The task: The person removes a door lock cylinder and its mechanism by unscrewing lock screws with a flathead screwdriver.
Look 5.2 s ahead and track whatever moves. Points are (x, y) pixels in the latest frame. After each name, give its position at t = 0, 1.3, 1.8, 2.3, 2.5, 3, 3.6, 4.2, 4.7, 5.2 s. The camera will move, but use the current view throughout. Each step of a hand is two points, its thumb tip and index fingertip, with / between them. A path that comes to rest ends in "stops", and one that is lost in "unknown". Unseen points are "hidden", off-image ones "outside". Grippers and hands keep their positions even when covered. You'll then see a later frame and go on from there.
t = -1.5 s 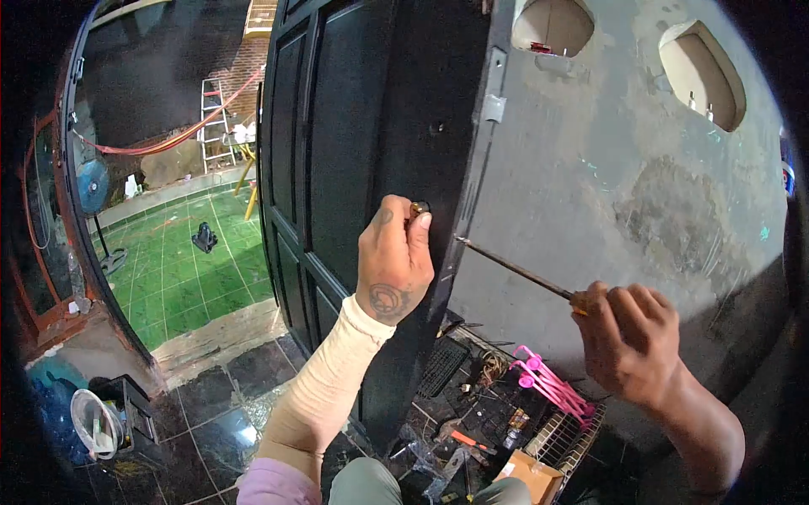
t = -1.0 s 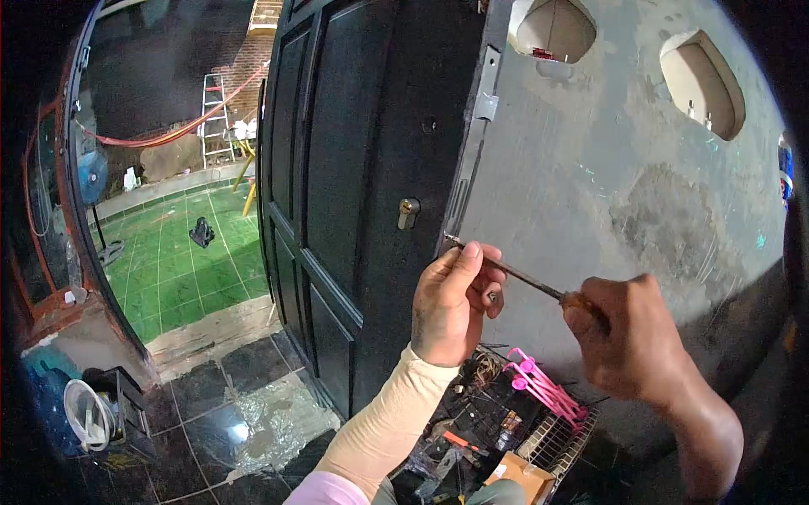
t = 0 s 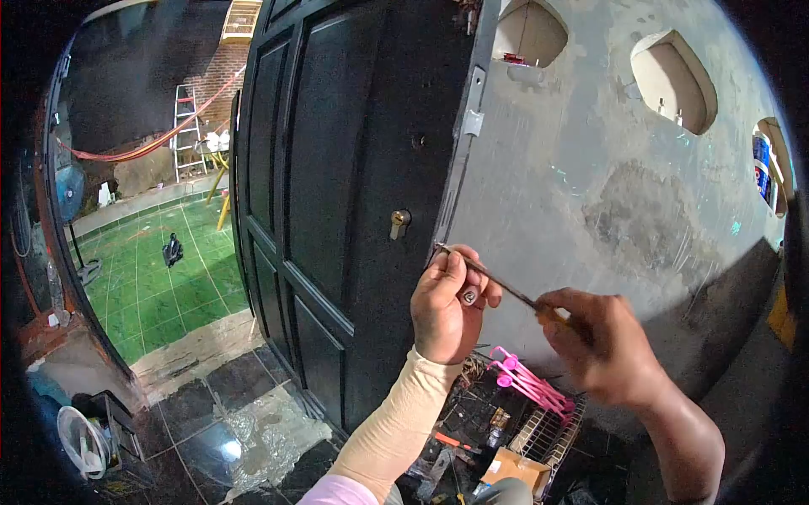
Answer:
orange-handled screwdriver: (521, 297) (521, 289) (527, 280) (522, 280) (526, 280) (527, 282) (534, 275) (546, 260) (542, 270) (538, 270)
metal lock cylinder: (398, 223) (398, 223) (416, 214) (415, 217) (411, 216) (423, 214) (434, 212) stops
long lock screw: (441, 246) (446, 244) (453, 240) (449, 241) (447, 243) (457, 238) (465, 234) stops
left hand: (455, 251)/(473, 255) (389, 210)/(370, 201) (414, 229)/(414, 210) (410, 228)/(410, 213) (408, 226)/(407, 212) (421, 224)/(420, 213) (433, 220)/(429, 213) (476, 250)/(486, 210) (500, 259)/(518, 249) (461, 243)/(455, 206)
right hand: (551, 330)/(548, 305) (549, 308)/(540, 318) (559, 313)/(558, 292) (556, 282)/(545, 309) (549, 306)/(554, 284) (547, 304)/(548, 318) (560, 288)/(563, 307) (572, 275)/(576, 258) (566, 291)/(567, 287) (565, 289)/(575, 284)

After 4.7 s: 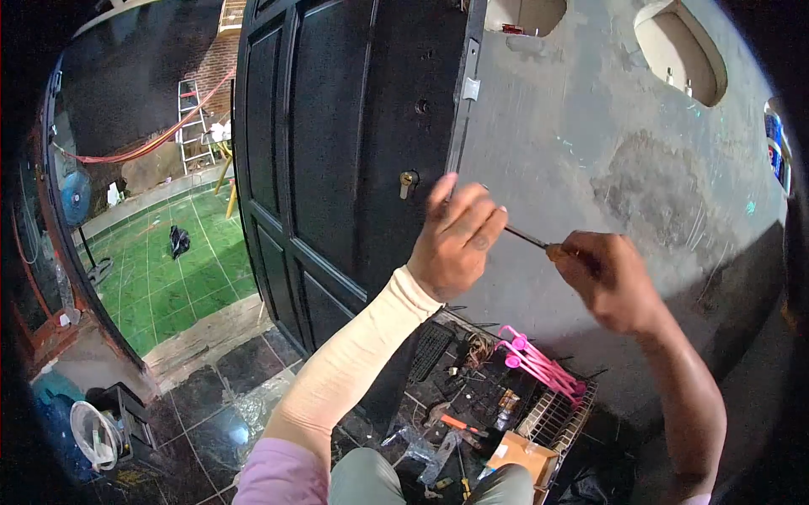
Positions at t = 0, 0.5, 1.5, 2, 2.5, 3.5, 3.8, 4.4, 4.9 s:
orange-handled screwdriver: (531, 240) (526, 240) (529, 240) (524, 241) (533, 278) (525, 249) (522, 251) (529, 239) (528, 242)
left hand: (484, 229)/(502, 216) (441, 213)/(425, 170) (440, 214)/(401, 169) (440, 214)/(401, 170) (441, 212)/(422, 165) (445, 208)/(443, 165) (443, 210)/(438, 164) (441, 209)/(434, 167) (441, 213)/(426, 170)
right hand: (558, 264)/(561, 260) (558, 262)/(571, 257) (557, 265)/(573, 263) (560, 260)/(559, 249) (573, 321)/(568, 302) (574, 273)/(568, 272) (568, 285)/(566, 277) (574, 252)/(574, 261) (588, 247)/(586, 255)

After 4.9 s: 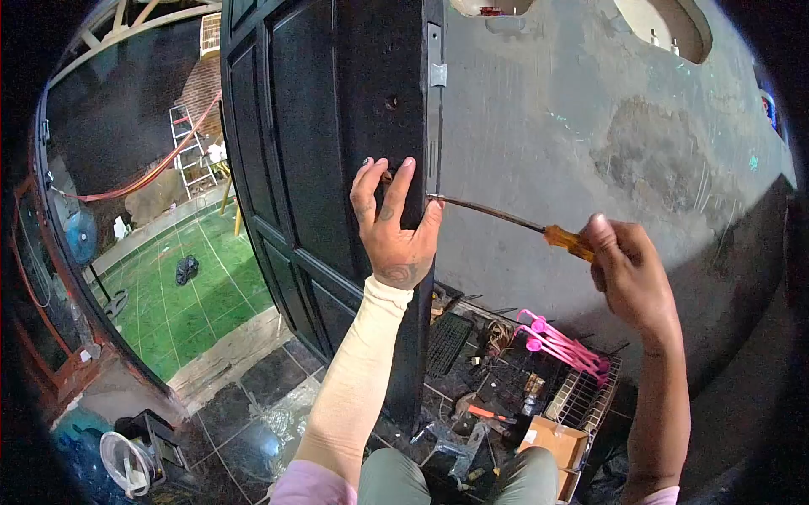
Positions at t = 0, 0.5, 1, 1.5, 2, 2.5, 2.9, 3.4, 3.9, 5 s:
orange-handled screwdriver: (523, 223) (520, 226) (524, 221) (531, 226) (527, 222) (528, 223) (528, 224) (503, 303) (482, 294) (533, 448)
metal lock cylinder: (388, 181) (388, 181) (388, 181) (388, 181) (388, 181) (388, 181) (388, 181) (391, 179) (392, 179) (469, 348)
long lock screw: (432, 197) (429, 197) (430, 202) (438, 199) (435, 198) (433, 199) (437, 198) (435, 196) (434, 197) (504, 393)
left hand: (433, 205)/(410, 164) (430, 205)/(402, 164) (430, 210)/(396, 163) (436, 227)/(461, 218) (432, 201)/(444, 183) (432, 202)/(444, 186) (446, 231)/(458, 223) (398, 180)/(388, 171) (395, 181)/(388, 169) (437, 358)/(437, 336)
right hand: (586, 222)/(586, 230) (578, 241)/(588, 242) (585, 242)/(591, 232) (597, 235)/(590, 245) (592, 240)/(589, 243) (596, 231)/(591, 231) (594, 238)/(591, 234) (473, 200)/(478, 223) (442, 192)/(448, 200) (521, 405)/(529, 402)

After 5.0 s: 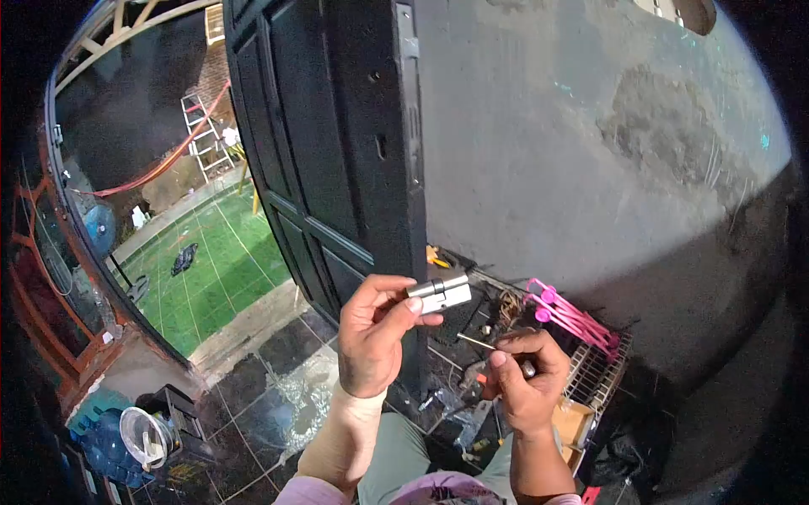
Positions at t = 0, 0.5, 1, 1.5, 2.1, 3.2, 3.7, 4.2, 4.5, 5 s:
orange-handled screwdriver: (506, 401) (541, 393) (543, 389) (523, 405) (508, 424) hidden hidden hidden hidden hidden
metal lock cylinder: (439, 292) (479, 337) (496, 342) (495, 355) (483, 357) (511, 389) (512, 390) (512, 391) (514, 395) (491, 384)
long lock screw: (477, 341) (500, 360) (507, 361) (511, 365) (495, 363) hidden hidden hidden hidden hidden
left hand: (411, 302)/(411, 281) (455, 350)/(455, 330) (481, 367)/(476, 348) (482, 384)/(480, 366) (472, 376)/(470, 363) (503, 405)/(508, 375) (503, 408)/(510, 376) (502, 409)/(507, 376) (505, 415)/(507, 382) (488, 404)/(480, 372)
right hand: (494, 355)/(503, 353) (515, 375)/(523, 374) (517, 372)/(524, 372) (520, 369)/(523, 377) (508, 365)/(516, 383) (513, 384)/(507, 379) (516, 386)/(513, 382) (515, 382)/(512, 383) (511, 392)/(510, 394) (499, 377)/(496, 380)

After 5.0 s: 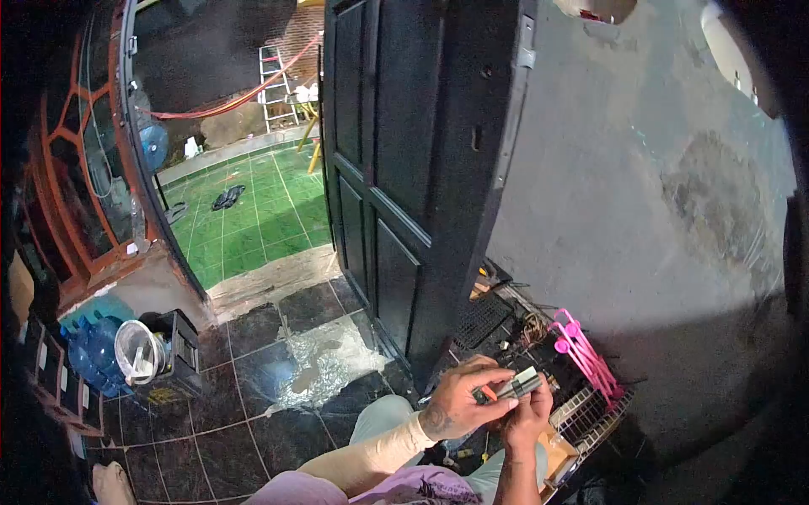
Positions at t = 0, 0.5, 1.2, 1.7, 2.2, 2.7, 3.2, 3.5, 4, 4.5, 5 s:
orange-handled screwdriver: hidden hidden (434, 410) (503, 371) (551, 367) (559, 364) (566, 373) (557, 373) (556, 380) (543, 393) (543, 390)
metal lock cylinder: (517, 385) (465, 355) (446, 352) (473, 345) (450, 322) (478, 331) (487, 337) (472, 331) (474, 332) (463, 341) (464, 339)
long lock screw: hidden hidden hidden hidden (467, 330) (492, 339) (502, 343) (490, 340) (490, 343) (477, 358) (478, 360)
left hand: (509, 403)/(511, 371) (458, 370)/(457, 345) (440, 365)/(450, 340) (465, 352)/(477, 343) (436, 324)/(457, 322) (466, 335)/(480, 326) (477, 341)/(490, 332) (462, 337)/(476, 330) (466, 340)/(476, 337) (454, 338)/(474, 327) (458, 330)/(478, 333)
right hand: (524, 382)/(519, 384) (479, 358)/(472, 361) (465, 365)/(454, 362) (515, 369)/(516, 365) (613, 380)/(620, 384) (617, 377)/(624, 379) (624, 386)/(630, 387) (602, 391)/(608, 384) (608, 400)/(600, 396) (588, 404)/(591, 404) (586, 405)/(591, 401)

